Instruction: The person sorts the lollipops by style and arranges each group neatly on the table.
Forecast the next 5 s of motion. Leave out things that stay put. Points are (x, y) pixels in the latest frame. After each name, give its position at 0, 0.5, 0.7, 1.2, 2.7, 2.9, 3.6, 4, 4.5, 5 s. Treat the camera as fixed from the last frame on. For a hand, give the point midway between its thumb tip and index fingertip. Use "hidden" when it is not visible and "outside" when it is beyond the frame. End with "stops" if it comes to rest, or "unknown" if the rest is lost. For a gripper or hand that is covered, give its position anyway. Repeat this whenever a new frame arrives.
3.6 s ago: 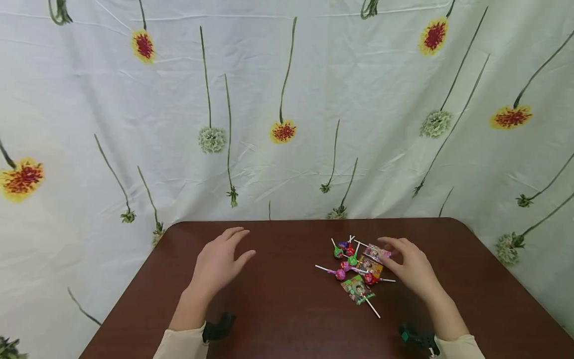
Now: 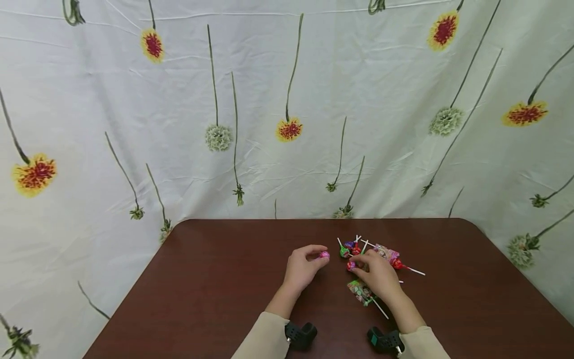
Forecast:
pink lollipop: (324, 255) (295, 241) (283, 238) (265, 236) (259, 250) stops
pink lollipop: (352, 265) (351, 265) (351, 265) (351, 265) (351, 265) (351, 265) (348, 258) (342, 243) (313, 241) (287, 246)
left hand: (316, 253) (287, 240) (276, 236) (257, 234) (249, 246) stops
right hand: (339, 265) (339, 265) (339, 265) (339, 265) (339, 265) (339, 265) (336, 257) (329, 239) (300, 238) (275, 243)

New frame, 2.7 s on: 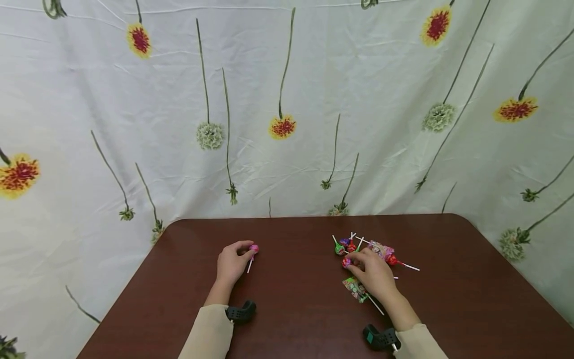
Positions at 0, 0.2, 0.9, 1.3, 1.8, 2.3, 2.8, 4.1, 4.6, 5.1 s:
pink lollipop: (346, 262) (347, 262) (343, 255) (338, 240) (308, 239) (282, 245) (273, 248) (264, 249) stops
right hand: (334, 262) (334, 263) (332, 255) (324, 237) (295, 237) (270, 242) (262, 243) (253, 244) (259, 245) (274, 247)

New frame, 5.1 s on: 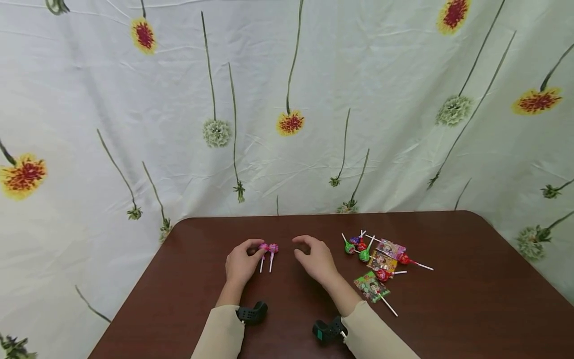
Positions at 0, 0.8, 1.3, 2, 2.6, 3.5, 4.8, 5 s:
green lollipop: (349, 247) (349, 247) (348, 247) (349, 249) (349, 250) (349, 245) (344, 236) (337, 238)
right hand: (283, 245) (321, 239) (336, 242) (337, 246) (337, 250) (337, 243) (330, 235) (323, 236)

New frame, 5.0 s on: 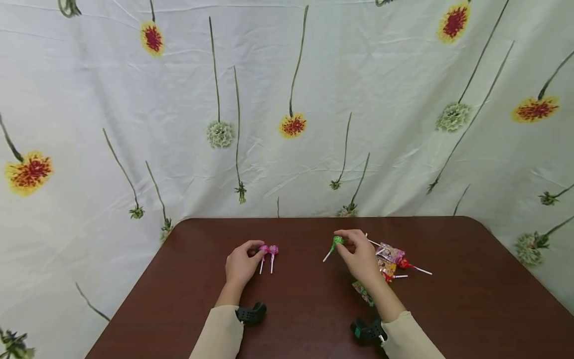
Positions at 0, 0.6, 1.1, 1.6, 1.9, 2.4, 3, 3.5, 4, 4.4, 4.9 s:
green lollipop: (337, 240) (307, 245) (290, 250) (283, 249) stops
right hand: (323, 238) (296, 242) (279, 246) (271, 244) (271, 244) (273, 244) (278, 249) (288, 251) (313, 243) (331, 242) (345, 247)

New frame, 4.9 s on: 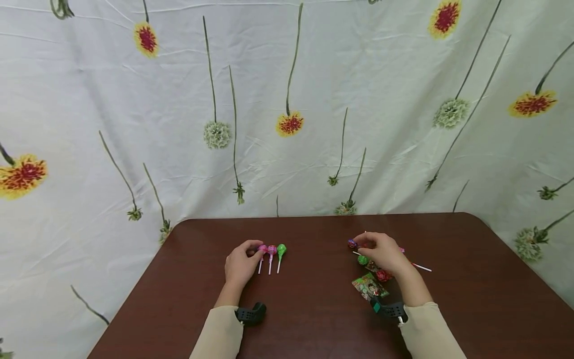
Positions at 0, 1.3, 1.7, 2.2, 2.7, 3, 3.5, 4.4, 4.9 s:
green lollipop: (362, 259) (362, 258) (357, 252) (346, 245) (333, 251) (321, 258) (314, 261) (297, 253) (293, 250)
right hand: (345, 245) (346, 258) (341, 250) (331, 245) (319, 249) (308, 255) (301, 259) (286, 251) (281, 248)

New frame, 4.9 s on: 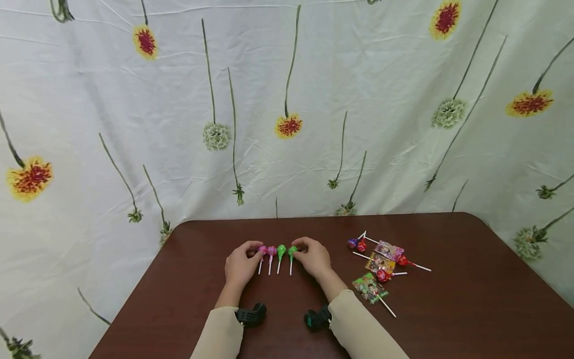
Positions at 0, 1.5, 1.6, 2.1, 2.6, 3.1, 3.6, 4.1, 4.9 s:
red lollipop: (361, 246) (361, 246) (361, 246) (361, 246) (361, 246) (361, 246) (361, 245) (359, 244) (357, 235)
right hand: (281, 248) (283, 255) (282, 256) (295, 246) (326, 235) (342, 238) (344, 243) (346, 244) (344, 234)

